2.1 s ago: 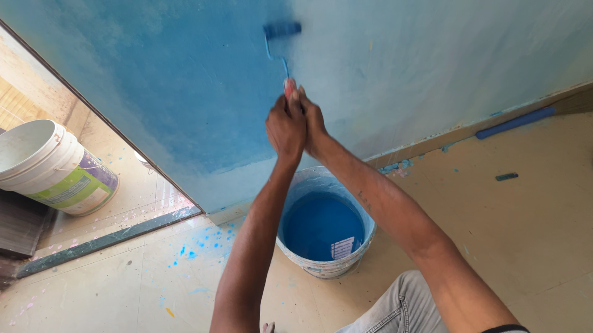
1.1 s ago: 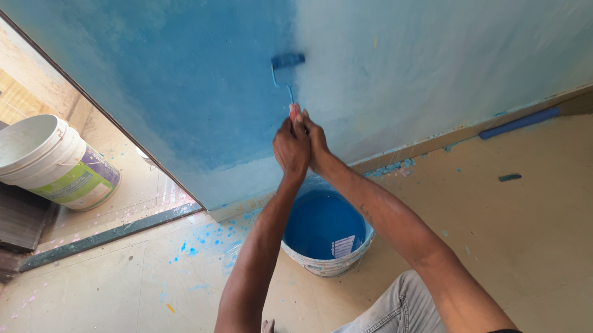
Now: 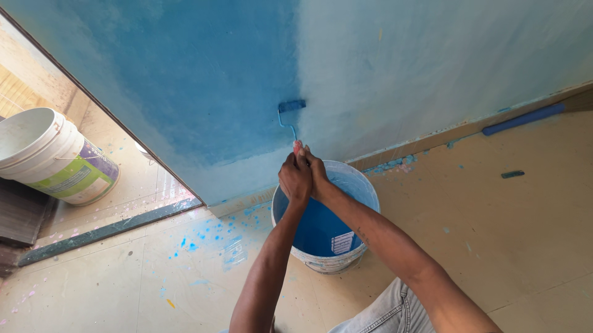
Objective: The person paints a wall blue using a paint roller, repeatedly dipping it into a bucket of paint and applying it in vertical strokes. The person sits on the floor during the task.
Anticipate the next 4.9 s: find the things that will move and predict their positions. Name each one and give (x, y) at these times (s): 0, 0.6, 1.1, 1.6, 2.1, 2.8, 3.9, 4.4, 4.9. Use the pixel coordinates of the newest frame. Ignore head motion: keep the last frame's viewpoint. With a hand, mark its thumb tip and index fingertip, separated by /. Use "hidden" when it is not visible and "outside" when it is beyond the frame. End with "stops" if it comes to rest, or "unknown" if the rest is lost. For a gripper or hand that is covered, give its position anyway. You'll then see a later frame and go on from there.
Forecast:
small blue paint roller with red handle: (292, 105) (292, 115) (292, 131) (292, 142) (291, 131) (291, 102) (288, 72) (288, 74) (287, 62)
left hand: (300, 149)/(299, 152) (300, 158)/(300, 165) (300, 169)/(301, 176) (300, 172)/(300, 181) (300, 165)/(301, 173) (298, 149)/(300, 155) (297, 123)/(300, 132) (297, 120)/(300, 131) (297, 113)/(300, 123)
right hand: (306, 145)/(292, 150) (305, 153)/(293, 159) (304, 163)/(292, 169) (302, 167)/(290, 172) (303, 159)/(290, 160) (305, 142)/(292, 150) (305, 119)/(289, 123) (303, 115)/(288, 126) (305, 110)/(288, 112)

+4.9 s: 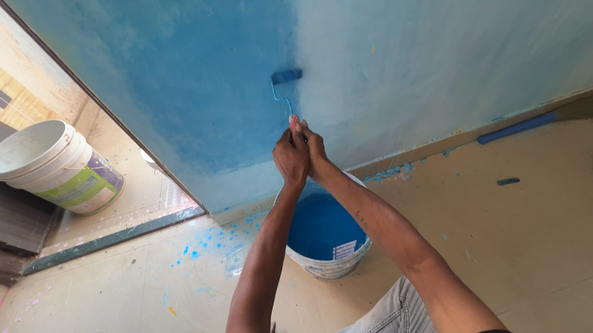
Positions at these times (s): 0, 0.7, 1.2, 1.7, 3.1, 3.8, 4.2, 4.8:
small blue paint roller with red handle: (287, 76) (288, 75) (279, 68) (257, 53) (237, 12) (240, 17) (240, 17) (226, 58)
left hand: (297, 123)/(300, 133) (299, 124)/(302, 133) (301, 105)/(320, 120) (288, 93)/(309, 101) (259, 78)/(267, 93) (257, 79)/(261, 94) (231, 81)/(229, 97) (212, 111)/(208, 124)
right hand: (305, 121)/(288, 123) (308, 123)/(293, 123) (310, 104)/(305, 125) (295, 89)/(295, 112) (266, 72)/(248, 82) (266, 79)/(247, 77) (245, 83)/(224, 80) (224, 113)/(203, 116)

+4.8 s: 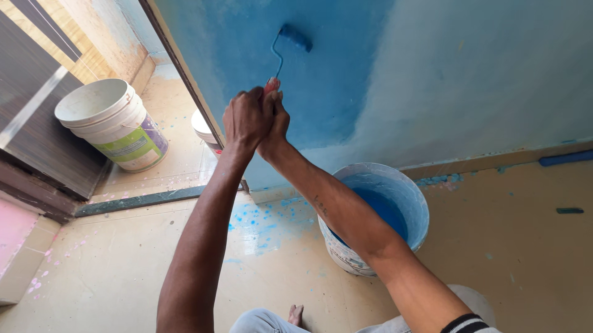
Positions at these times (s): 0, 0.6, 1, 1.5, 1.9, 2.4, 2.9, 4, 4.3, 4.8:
small blue paint roller with red handle: (296, 38) (281, 80) (265, 28) (271, 46) (286, 103) (336, 34) (315, 95) (322, 97) (284, 74) (271, 90)
left hand: (274, 90)/(266, 102) (278, 133)/(281, 140) (275, 96)/(279, 100) (275, 107)/(280, 114) (287, 148)/(287, 154) (318, 92)/(306, 98) (313, 143)/(311, 154) (339, 141)/(344, 138) (312, 122)/(326, 125) (282, 138)/(283, 141)
right hand: (281, 94)/(260, 94) (288, 133)/(272, 132) (288, 93)/(270, 103) (286, 105)/(270, 113) (294, 144)/(279, 141) (324, 91)/(304, 89) (321, 141)/(305, 138) (346, 137)/(331, 139) (317, 137)/(332, 138) (289, 134)/(274, 138)

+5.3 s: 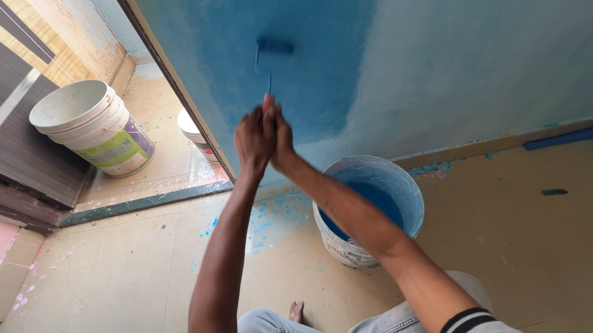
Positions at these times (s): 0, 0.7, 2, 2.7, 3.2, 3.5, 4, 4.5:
small blue paint roller with red handle: (275, 45) (302, 96) (319, 77) (325, 109) (333, 69) (330, 97) (336, 74) (342, 32)
left hand: (268, 107)/(267, 115) (312, 142)/(313, 144) (322, 130)/(319, 133) (329, 153)/(329, 162) (336, 124)/(332, 131) (333, 144)/(330, 151) (340, 127)/(336, 133) (340, 96)/(336, 105)
right hand: (281, 105)/(262, 99) (321, 139)/(306, 140) (329, 125)/(312, 130) (335, 148)/(320, 153) (343, 120)/(326, 125) (339, 139)/(323, 143) (346, 122)/(328, 120) (347, 92)/(328, 98)

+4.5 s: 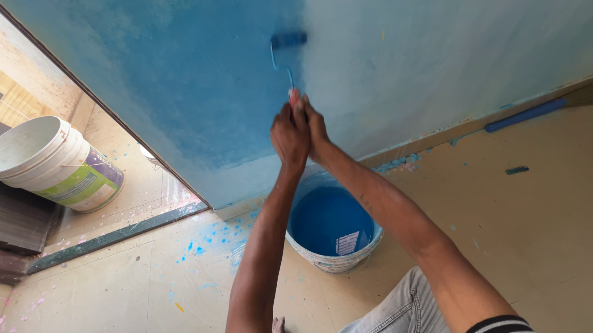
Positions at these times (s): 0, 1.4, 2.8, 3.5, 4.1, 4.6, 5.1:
small blue paint roller with red handle: (289, 40) (293, 97) (277, 71) (286, 115) (288, 101) (226, 76) (232, 75)
left hand: (297, 104)/(295, 112) (303, 143)/(304, 151) (294, 120)/(299, 129) (296, 157)/(298, 167) (302, 146)/(305, 150) (264, 119)/(285, 121) (266, 121)/(283, 123)
right hand: (305, 98)/(287, 106) (309, 138)/(294, 138) (302, 115)/(284, 119) (303, 150)/(287, 149) (308, 139)/(297, 150) (271, 112)/(272, 137) (274, 115)/(270, 138)

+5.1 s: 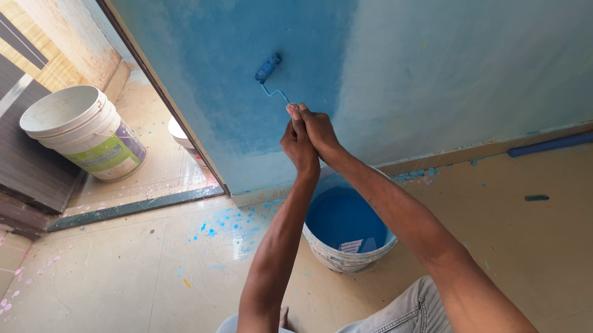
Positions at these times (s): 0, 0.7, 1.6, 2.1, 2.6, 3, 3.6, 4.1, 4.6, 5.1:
small blue paint roller with red handle: (269, 68) (276, 76) (271, 67) (277, 85) (275, 70) (272, 39) (286, 25) (277, 34) (288, 22) (301, 57)
left hand: (295, 116)/(310, 120) (297, 120)/(307, 124) (284, 124)/(290, 134) (282, 132)/(285, 145) (280, 120)/(284, 131) (281, 104)/(286, 115) (287, 94)/(285, 107) (308, 87)/(320, 96) (306, 88)/(309, 98) (305, 115)/(302, 122)
right hand: (303, 111)/(296, 133) (303, 115)/(291, 132) (293, 120)/(277, 124) (291, 130)/(276, 130) (289, 116)/(274, 117) (291, 101)/(274, 106) (296, 93)/(279, 87) (318, 82)/(306, 98) (314, 85)/(297, 97) (312, 111)/(296, 108)

